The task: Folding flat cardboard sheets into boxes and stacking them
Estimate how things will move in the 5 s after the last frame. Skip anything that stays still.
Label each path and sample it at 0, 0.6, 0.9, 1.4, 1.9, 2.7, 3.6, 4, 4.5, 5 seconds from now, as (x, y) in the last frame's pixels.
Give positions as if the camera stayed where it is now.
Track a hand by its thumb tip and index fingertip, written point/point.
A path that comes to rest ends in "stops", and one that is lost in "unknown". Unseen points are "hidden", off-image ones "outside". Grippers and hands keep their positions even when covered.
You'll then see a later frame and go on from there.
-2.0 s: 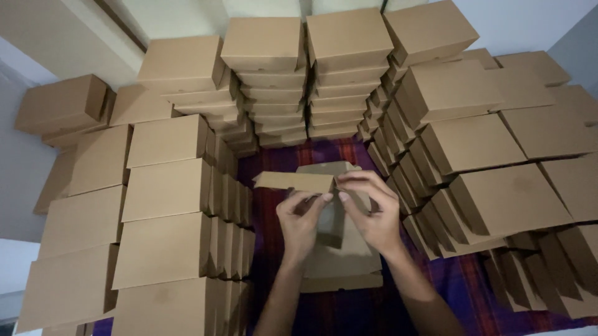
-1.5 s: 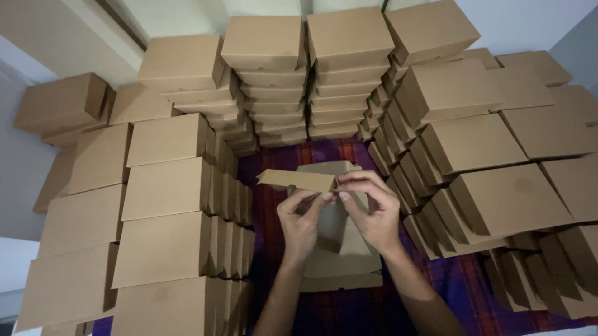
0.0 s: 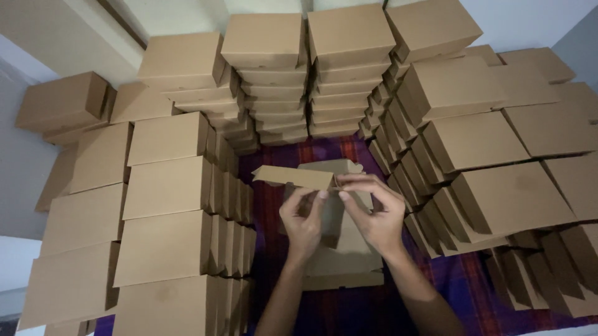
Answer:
brown cardboard box: (320, 196) (328, 199) (327, 196) (339, 210) (375, 248) (361, 278) (329, 268) (338, 273) (346, 276) (352, 264)
left hand: (327, 191)/(326, 191) (333, 191)/(328, 183) (339, 196)/(337, 195) (291, 209)/(299, 212) (330, 267)/(340, 259) outside/(305, 245) (331, 296)/(273, 220) (359, 303)/(326, 224) (352, 275)/(336, 252) (332, 262)/(332, 257)
right hand: (340, 190)/(340, 187) (338, 190)/(338, 185) (347, 195)/(348, 180) (343, 279)/(387, 196) (377, 276)/(427, 217) (412, 248)/(382, 235) (380, 270)/(383, 250) (349, 280)/(343, 261) (352, 251)/(345, 249) (345, 254)/(343, 253)

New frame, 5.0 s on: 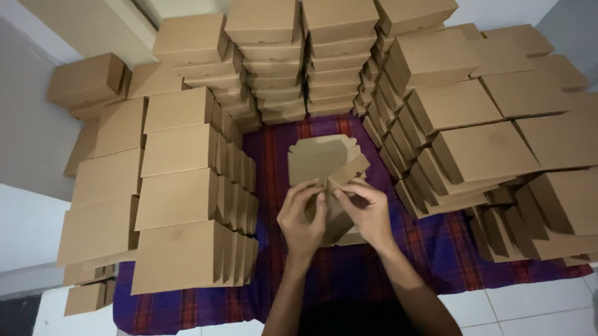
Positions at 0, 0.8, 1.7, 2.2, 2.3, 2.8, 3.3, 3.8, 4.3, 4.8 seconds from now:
brown cardboard box: (340, 198) (343, 192) (343, 194) (347, 193) (347, 193) (355, 184) (322, 174) (317, 196) stops
left hand: (323, 193)/(322, 188) (329, 194)/(327, 191) (328, 196)/(324, 193) (331, 197)/(328, 192) (332, 197)/(329, 192) (311, 201)/(312, 190) (317, 202)/(316, 191) (334, 222)/(333, 210) (345, 222)/(345, 217) (346, 220)/(343, 218)
right hand: (335, 195)/(334, 193) (334, 197)/(334, 193) (335, 199)/(335, 195) (337, 196)/(339, 192) (338, 197)/(340, 193) (315, 202)/(327, 190) (333, 205)/(324, 201) (349, 211)/(345, 205) (352, 219)/(352, 214) (351, 221)/(350, 217)

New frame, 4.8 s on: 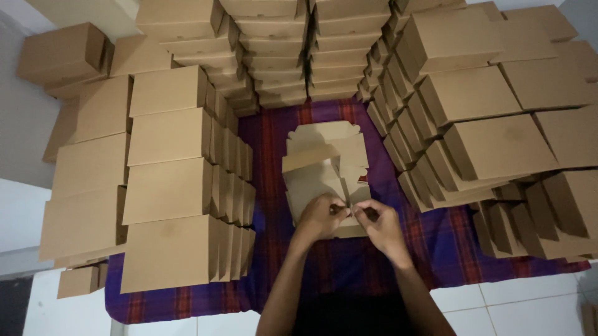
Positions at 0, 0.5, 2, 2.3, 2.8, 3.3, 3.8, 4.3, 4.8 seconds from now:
brown cardboard box: (322, 187) (323, 187) (331, 214) (350, 195) (348, 190) (348, 194) stops
left hand: (349, 212)/(345, 208) (344, 209)/(339, 207) (311, 187)/(312, 188) (270, 229)/(256, 163) (336, 230)/(301, 158) (352, 239)/(324, 166) (349, 234)/(326, 169) (344, 236)/(331, 174) (349, 236)/(336, 177)
right hand: (353, 212)/(352, 208) (355, 211)/(351, 210) (338, 259)/(350, 175) (361, 238)/(402, 147) (355, 243)/(385, 146) (365, 243)/(364, 153) (369, 247)/(368, 156) stops

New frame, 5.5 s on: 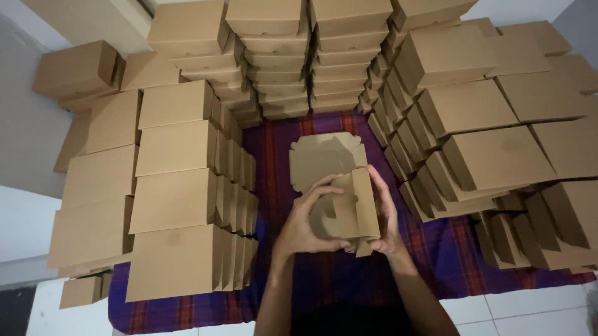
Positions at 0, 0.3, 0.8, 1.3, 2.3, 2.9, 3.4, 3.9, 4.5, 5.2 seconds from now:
brown cardboard box: (355, 207) (355, 210) (341, 197) (329, 183) (486, 97) (470, 95) stops
left hand: (348, 246)/(341, 192) (351, 247)/(345, 190) (347, 217)/(320, 165) (326, 206)/(316, 181) (465, 149)/(460, 110) (445, 137)/(433, 100) (298, 161)/(288, 152) (299, 170)/(291, 161) stops
right hand: (370, 254)/(371, 166) (373, 257)/(365, 170) (367, 211)/(348, 179) (344, 197)/(349, 175) (519, 141)/(553, 111) (485, 298)/(510, 293) unknown

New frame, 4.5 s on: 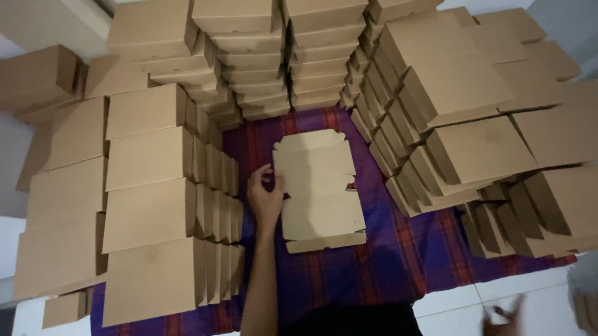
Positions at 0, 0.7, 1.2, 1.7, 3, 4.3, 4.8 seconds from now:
flat die-cut cardboard sheet: (319, 189) (319, 189) (319, 189) (319, 189) (312, 187) (311, 165) (302, 145)
left hand: (279, 176)/(271, 167) (283, 176)/(272, 170) (284, 177)/(271, 168) (282, 171)/(269, 163) (281, 155)/(269, 148) (264, 169)/(270, 162) (256, 168)/(258, 155)

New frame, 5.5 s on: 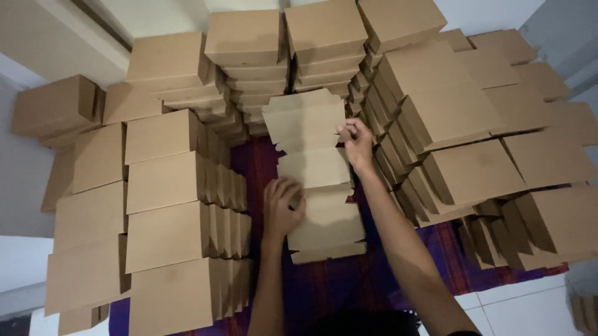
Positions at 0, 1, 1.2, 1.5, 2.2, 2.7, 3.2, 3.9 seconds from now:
right hand: (340, 128)/(343, 123) (323, 192)/(323, 182) (323, 192)/(322, 180) (326, 191)/(324, 179) (326, 190)/(324, 180) (326, 190)/(323, 180) (328, 190)/(324, 180) (335, 190)/(336, 182)

